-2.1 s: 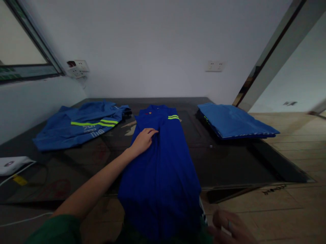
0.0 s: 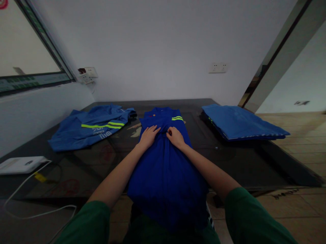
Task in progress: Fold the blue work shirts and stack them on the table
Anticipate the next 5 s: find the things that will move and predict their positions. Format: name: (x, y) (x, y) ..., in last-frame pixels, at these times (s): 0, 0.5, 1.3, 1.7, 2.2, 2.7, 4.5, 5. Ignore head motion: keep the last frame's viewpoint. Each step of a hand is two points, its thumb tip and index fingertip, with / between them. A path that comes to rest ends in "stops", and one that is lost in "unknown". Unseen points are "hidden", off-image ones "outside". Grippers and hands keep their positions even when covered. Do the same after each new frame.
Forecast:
left hand: (153, 134)/(161, 129) (160, 137)/(166, 134) (162, 139)/(163, 130) (162, 141)/(166, 133) (162, 142)/(166, 134) (162, 141)/(167, 134) (143, 223)/(142, 216) unknown
right hand: (168, 133)/(167, 134) (168, 131)/(167, 131) (163, 140)/(163, 131) (172, 139)/(168, 134) (177, 142)/(176, 135) (169, 128)/(171, 123) (205, 226)/(206, 219) outside

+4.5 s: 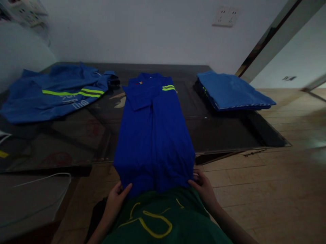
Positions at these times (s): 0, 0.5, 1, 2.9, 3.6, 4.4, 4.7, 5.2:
dark royal blue work shirt: (154, 129) (155, 128) (154, 128) (162, 140) (158, 122) stops
right hand: (188, 180)/(189, 175) (195, 190)/(199, 191) (198, 194)/(198, 200) (228, 74)/(221, 65) (174, 88)/(172, 84) (174, 88)/(173, 81) (175, 89)/(174, 83) (177, 87)/(177, 83)

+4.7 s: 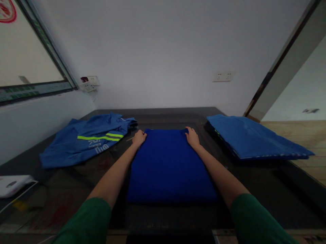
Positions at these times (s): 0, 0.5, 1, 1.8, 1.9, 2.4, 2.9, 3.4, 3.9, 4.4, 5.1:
dark royal blue work shirt: (170, 165) (168, 165) (169, 166) (170, 165) (170, 166) (169, 170) (168, 174) stops
left hand: (146, 134)/(144, 134) (147, 131)/(146, 128) (158, 137)/(158, 132) (133, 163)/(134, 155) (130, 176)/(132, 163) (132, 180)/(130, 168) (153, 173)/(157, 162) (157, 178)/(158, 164) (171, 184)/(172, 169) (165, 197)/(166, 178) (136, 158)/(136, 154)
right hand: (187, 133)/(185, 128) (189, 131)/(188, 127) (180, 137)/(180, 132) (201, 161)/(199, 152) (206, 174)/(204, 163) (207, 191)/(201, 183) (188, 175)/(186, 161) (181, 179)/(183, 163) (179, 179)/(177, 165) (186, 185)/(186, 170) (214, 183)/(211, 169)

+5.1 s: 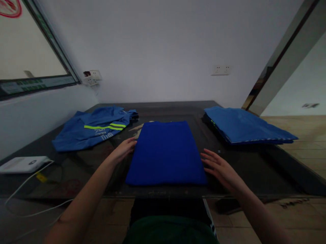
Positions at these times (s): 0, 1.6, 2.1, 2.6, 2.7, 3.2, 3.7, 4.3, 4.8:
dark royal blue work shirt: (167, 152) (259, 102) (245, 121) (243, 127) (244, 123) (245, 123) (245, 123) (239, 122) (239, 122)
left hand: (139, 141)/(139, 138) (226, 94)/(226, 94) (218, 110)/(217, 110) unknown

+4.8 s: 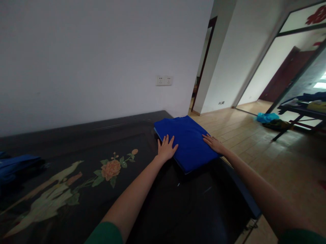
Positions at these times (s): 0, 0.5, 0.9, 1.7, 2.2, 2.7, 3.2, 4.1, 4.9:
light blue work shirt with reflective stripes: (15, 169) (15, 169) (15, 169) outside outside outside outside outside outside
left hand: (178, 145)/(176, 138) (208, 164)/(203, 149) (204, 165)/(202, 150) outside outside outside outside unknown
right hand: (204, 140)/(201, 137) (175, 126)/(176, 122) (176, 125)/(177, 121) (153, 206)/(146, 198) outside (76, 239)/(71, 235) outside (91, 215)/(104, 214) unknown

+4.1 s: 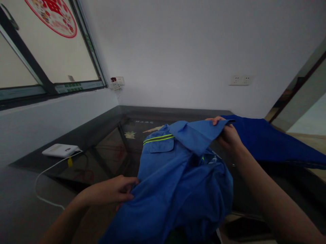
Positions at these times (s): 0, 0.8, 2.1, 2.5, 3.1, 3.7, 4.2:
light blue work shirt with reflective stripes: (176, 176) (185, 181) (191, 168) (187, 183) (186, 189) (190, 187) (190, 188)
left hand: (134, 193)/(138, 189) (165, 135)/(163, 134) (147, 99)/(151, 102) (152, 128)/(152, 133) (171, 144)/(174, 143) (168, 122)/(164, 130) (166, 122)/(163, 129)
right hand: (211, 122)/(213, 127) (262, 228)/(230, 199) (240, 118)/(234, 119) (218, 148)/(211, 149) (189, 158)/(180, 149) (219, 166)/(207, 151) (200, 154)/(204, 159)

